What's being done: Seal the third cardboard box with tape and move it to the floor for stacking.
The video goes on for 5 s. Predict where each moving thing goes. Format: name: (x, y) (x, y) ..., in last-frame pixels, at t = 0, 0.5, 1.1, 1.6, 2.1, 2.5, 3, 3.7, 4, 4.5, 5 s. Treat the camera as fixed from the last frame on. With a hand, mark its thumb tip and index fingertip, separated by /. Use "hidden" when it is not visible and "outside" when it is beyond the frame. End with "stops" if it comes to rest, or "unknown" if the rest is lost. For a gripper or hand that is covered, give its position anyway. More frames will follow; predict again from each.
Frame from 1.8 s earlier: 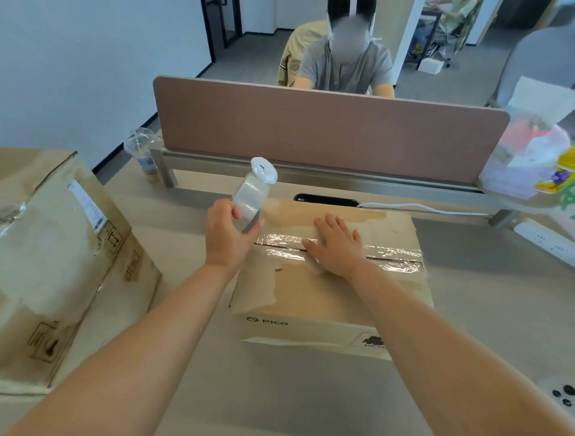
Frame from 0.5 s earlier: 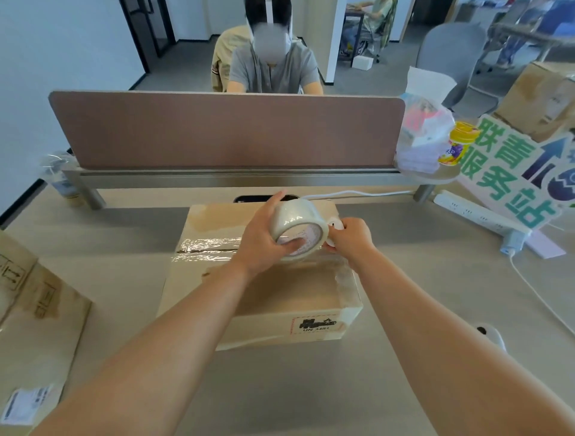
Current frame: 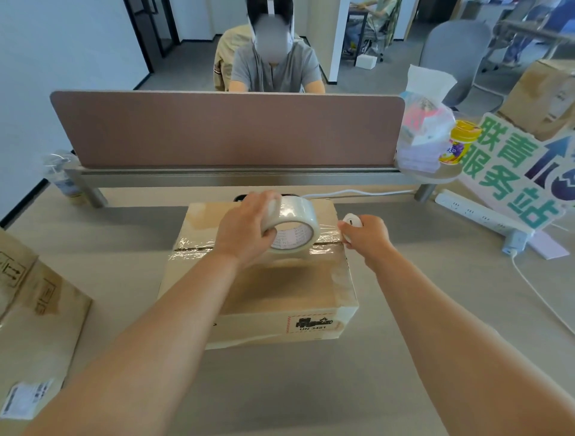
PICO cardboard box: (259, 277) (259, 277) (259, 277) (259, 277) (259, 277) (259, 277) (259, 277) (259, 277) (259, 277) (259, 277) (287, 273)
roll of clear tape: (290, 225) (288, 226) (296, 226) (291, 226) (292, 227) (291, 226) (289, 224) (268, 224) (244, 225) (236, 227) (274, 228)
small white oval cutter: (352, 221) (371, 229) (363, 239) (354, 242) (353, 257) (343, 208) (325, 216) (302, 214) (295, 216) (273, 218) (309, 218)
left hand: (271, 223)/(276, 192) (274, 235)/(269, 199) (280, 228)/(288, 189) (282, 235)/(270, 222) (282, 233)/(268, 221) (276, 232)/(268, 215) (273, 233)/(263, 221) (266, 237)/(252, 215) (225, 234)/(221, 215) (231, 256)/(222, 218) (264, 253)/(259, 227)
right hand: (341, 225)/(343, 230) (362, 233)/(363, 239) (353, 240)/(355, 245) (337, 249)/(350, 252) (342, 257)/(342, 263) (337, 222)/(337, 223) (318, 240)/(321, 239) (289, 236)/(284, 236) (289, 228)/(293, 235) (266, 238)/(265, 236) (301, 240)/(301, 237)

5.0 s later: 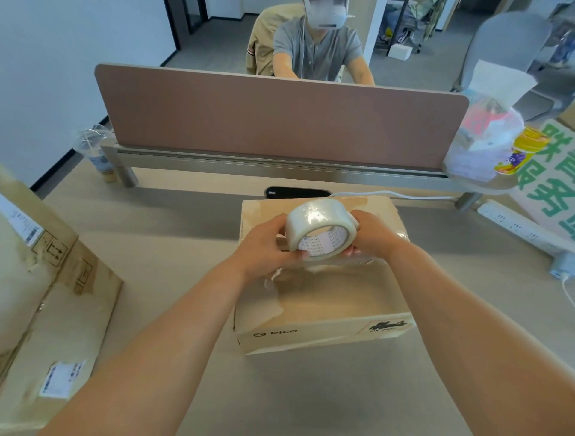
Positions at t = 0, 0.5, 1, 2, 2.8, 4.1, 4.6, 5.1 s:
PICO cardboard box: (325, 277) (329, 277) (327, 277) (332, 274) (330, 274) (363, 276) (359, 277) (358, 276)
roll of clear tape: (321, 230) (295, 231) (269, 228) (236, 232) (220, 236) (259, 286) (248, 303) (255, 307)
small white oval cutter: (355, 221) (328, 221) (322, 223) (292, 223) (272, 227) (312, 230) (301, 238) (303, 242)
left hand: (309, 256)/(303, 227) (280, 242)/(277, 220) (252, 237)/(250, 209) (217, 238)/(214, 222) (211, 191)/(205, 222) (264, 265)/(264, 268) (262, 281)/(254, 295) (278, 283)/(261, 286)
right hand: (344, 244)/(346, 241) (321, 238)/(322, 236) (309, 245)/(322, 236) (295, 240)/(294, 246) (263, 245)/(264, 244) (303, 242)/(307, 248) (287, 244)/(292, 257) (296, 252)/(300, 244)

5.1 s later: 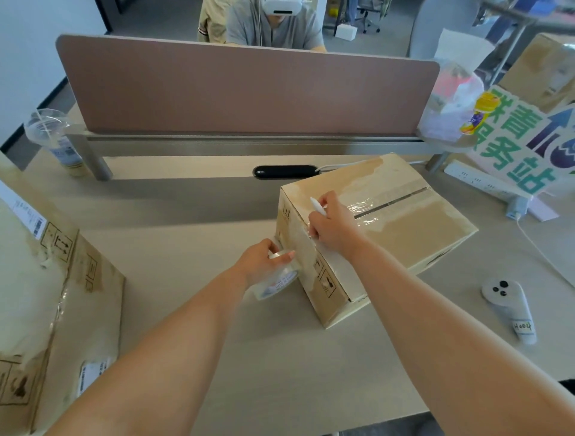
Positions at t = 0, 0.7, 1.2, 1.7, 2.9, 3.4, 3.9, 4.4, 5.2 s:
PICO cardboard box: (368, 232) (369, 233) (359, 234) (357, 235) (375, 234) (375, 234) (375, 230) (349, 220) (343, 222)
roll of clear tape: (275, 277) (262, 279) (240, 292) (241, 292) (228, 295) (237, 273) (219, 236) (194, 215) (195, 217)
small white oval cutter: (318, 207) (297, 236) (287, 258) (277, 258) (237, 248) (255, 234) (234, 220) (222, 201) hidden
left hand: (294, 251)/(277, 257) (274, 256)/(274, 249) (265, 265)/(265, 262) (264, 262)/(261, 265) (233, 253)/(229, 263) (248, 234)/(212, 210) (223, 246)/(227, 241) (210, 226)/(218, 220) (239, 193)/(240, 194)
right hand: (313, 216)/(315, 209) (297, 235)/(300, 233) (282, 252)/(292, 254) (274, 253)/(282, 248) (240, 242)/(225, 244) (282, 211)/(266, 198) (304, 209)/(289, 190) (277, 190)/(270, 168) (300, 192)/(294, 170)

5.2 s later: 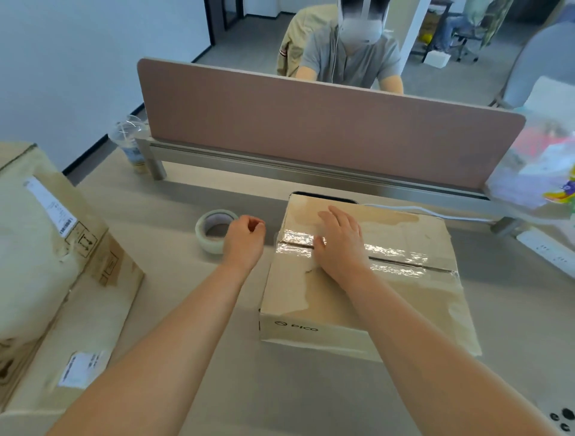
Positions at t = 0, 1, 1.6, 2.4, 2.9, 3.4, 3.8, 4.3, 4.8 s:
PICO cardboard box: (364, 277) (348, 283) (296, 339) outside outside outside outside hidden hidden
left hand: (258, 222)/(261, 223) (302, 243)/(272, 247) (221, 326)/(192, 342) outside unknown
right hand: (321, 234)/(321, 210) (416, 260)/(454, 247) (356, 303)/(400, 290) outside outside outside unknown

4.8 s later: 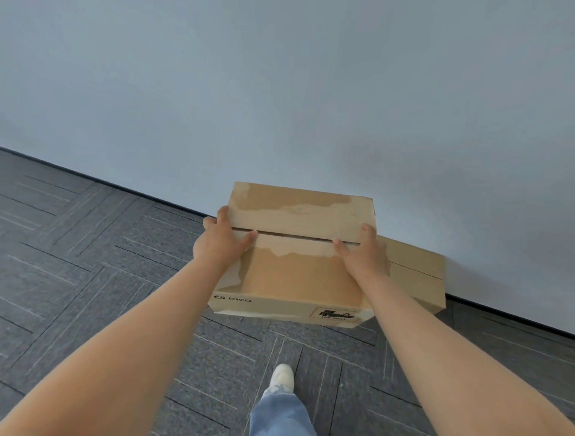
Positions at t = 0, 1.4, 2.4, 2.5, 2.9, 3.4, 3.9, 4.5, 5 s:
PICO cardboard box: (296, 253) (303, 272) (303, 264) stops
left hand: (253, 230)/(222, 205) (283, 257)/(278, 242) (290, 240)/(286, 228) (296, 228)/(293, 220) (331, 181)/(331, 178) (433, 158)/(434, 157) outside unknown
right hand: (337, 235)/(363, 222) (313, 260)/(328, 254) (318, 247)/(329, 241) (321, 236)/(328, 231) (365, 194)/(365, 193) (475, 190)/(476, 186) unknown

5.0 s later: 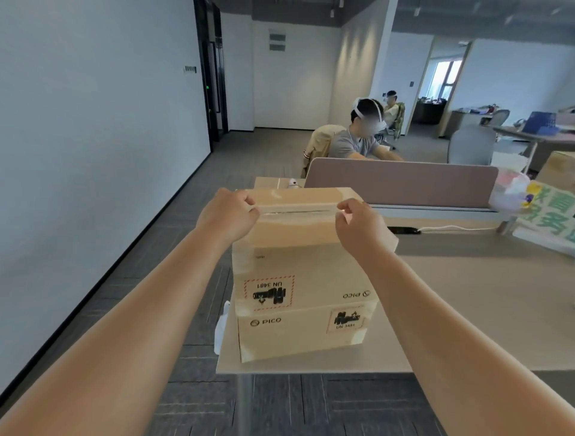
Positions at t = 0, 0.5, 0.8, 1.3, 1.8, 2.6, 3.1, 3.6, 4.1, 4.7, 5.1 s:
PICO cardboard box: (310, 247) (297, 250) (293, 251) (199, 281) outside hidden hidden hidden outside hidden hidden
left hand: (257, 205)/(252, 199) (262, 213)/(246, 207) (260, 215)/(247, 213) (126, 279)/(101, 273) unknown
right hand: (343, 209)/(340, 202) (338, 208)/(356, 199) (338, 210)/(354, 206) (247, 229)/(257, 214) outside unknown

